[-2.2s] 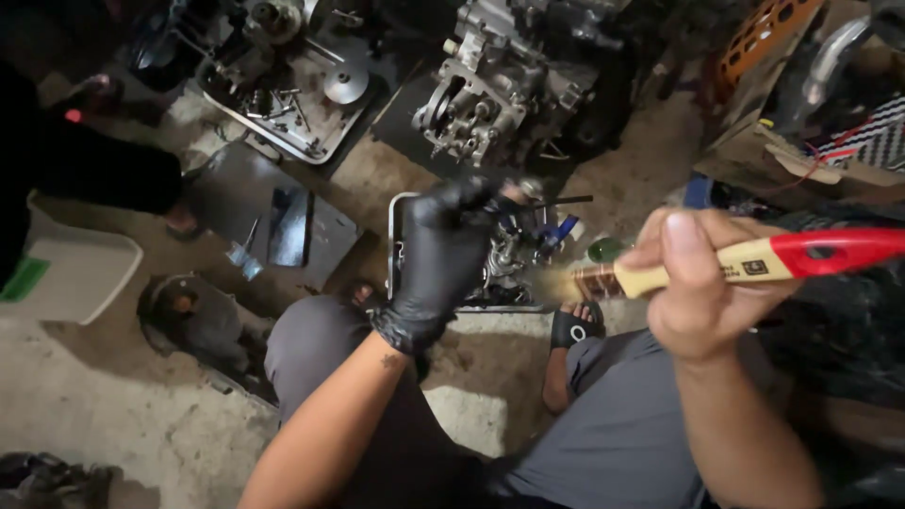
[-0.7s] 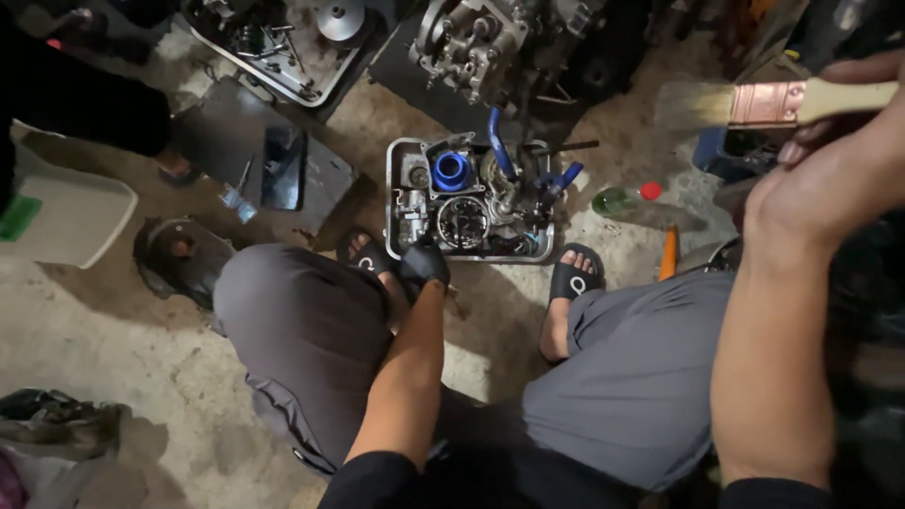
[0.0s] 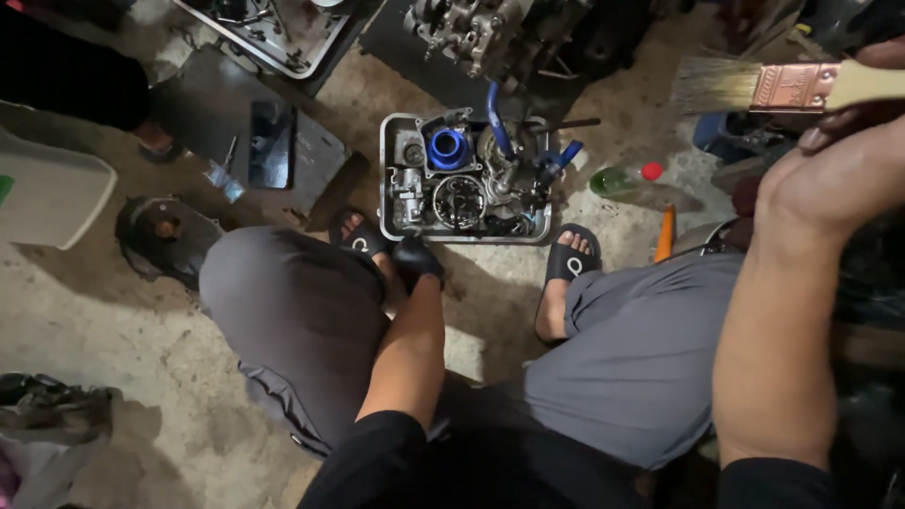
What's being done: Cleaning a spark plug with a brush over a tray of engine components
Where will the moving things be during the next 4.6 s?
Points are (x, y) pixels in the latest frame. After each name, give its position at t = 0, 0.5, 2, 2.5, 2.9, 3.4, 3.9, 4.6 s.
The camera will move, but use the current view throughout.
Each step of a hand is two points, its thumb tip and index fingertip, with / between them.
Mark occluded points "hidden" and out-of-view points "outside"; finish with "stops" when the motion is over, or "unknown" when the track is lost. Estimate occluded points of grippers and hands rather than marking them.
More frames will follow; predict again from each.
paintbrush with red-tipped wooden handle: (848, 85) (853, 97) (847, 129) (837, 126) (827, 126) (827, 126) (800, 86) (726, 124)
left hand: (423, 225)/(424, 237) (423, 228)/(422, 233) (448, 207)/(446, 214) (462, 186)/(454, 187) (444, 174)/(439, 178) (430, 173)/(430, 180) (515, 105)/(525, 93) (536, 115)/(532, 111)
right hand: outside/(869, 63) outside/(864, 85) outside/(850, 120) outside/(841, 116) outside/(840, 117) outside/(835, 113) (820, 43)/(758, 62) (694, 108)/(679, 98)

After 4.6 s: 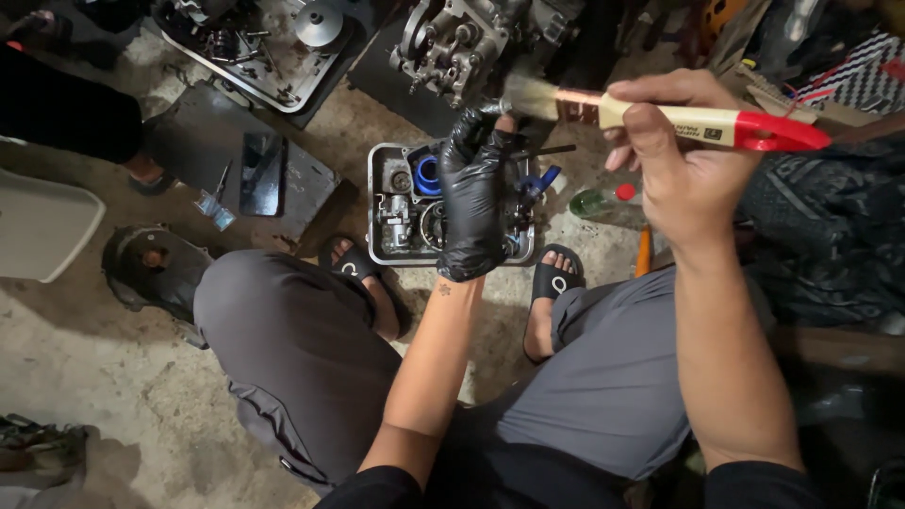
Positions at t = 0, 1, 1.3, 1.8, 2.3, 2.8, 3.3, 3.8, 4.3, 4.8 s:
paintbrush with red-tipped wooden handle: (667, 120) (710, 143) (724, 136) (738, 147) (718, 145) (711, 149) (722, 141) (707, 164) (732, 181) (717, 188)
small metal spark plug: (496, 109) (539, 121) (541, 121) (528, 128) (512, 128) (511, 124) (520, 127) (524, 123) (531, 130) (537, 123)
left hand: (508, 122)/(505, 119) (535, 144)/(524, 114) (530, 136)/(528, 113) (523, 132)/(527, 117) (510, 137)/(523, 122) (511, 142)/(524, 118) (521, 137)/(525, 130) (532, 136)/(520, 94) (531, 140)/(530, 114) (531, 134)/(537, 107)
right hand: (638, 106)/(628, 100) (687, 103)/(674, 117) (713, 100)/(688, 105) (737, 99)/(685, 139) (697, 106)/(666, 137) (704, 119)/(667, 132) (725, 98)/(670, 125) (706, 152)/(668, 134) (694, 141)/(648, 158) (684, 131)/(642, 156)

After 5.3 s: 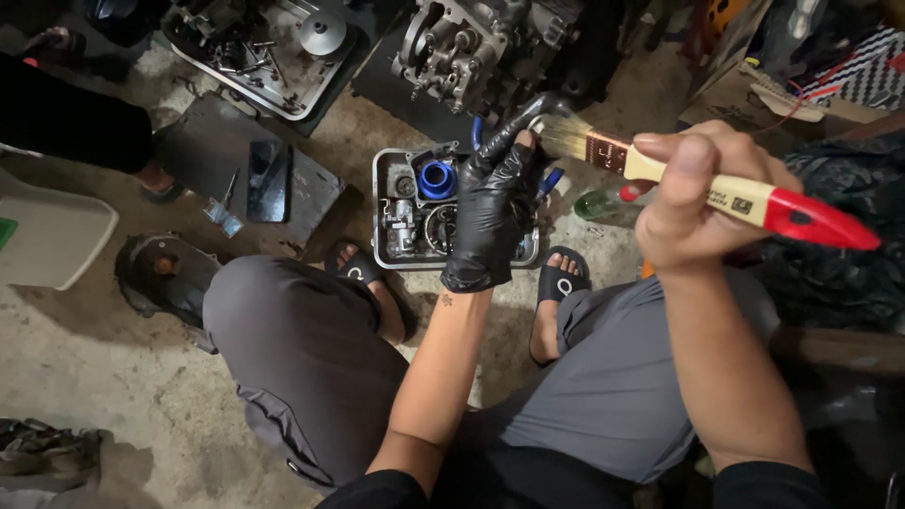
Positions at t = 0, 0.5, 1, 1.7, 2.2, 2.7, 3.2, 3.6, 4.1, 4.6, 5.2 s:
paintbrush with red-tipped wooden handle: (707, 187) (731, 150) (713, 168) (716, 164) (720, 161) (690, 198) (736, 112) (737, 119) (728, 131) (684, 138) (773, 168)
small metal spark plug: (536, 127) (546, 137) (541, 142) (545, 140) (553, 142) (529, 137) hidden hidden hidden hidden hidden
left hand: (529, 135)/(538, 108) (550, 152)/(540, 108) (550, 161)/(508, 108) (547, 158)/(515, 111) (540, 144)/(544, 125) (514, 142)/(523, 132) (452, 157)/(446, 164) (441, 221)/(434, 224) (433, 220)/(428, 231) (410, 215)/(406, 217) (289, 143)/(278, 161)
right hand: (697, 140)/(660, 145) (735, 108)/(697, 122) (705, 141)/(668, 134) (696, 115)/(662, 136) (707, 117)/(695, 146) (639, 152)/(663, 208) (779, 59)/(726, 94) (758, 63)/(707, 96) (735, 74)/(686, 105) (652, 98)/(628, 122) (827, 134)/(748, 147)

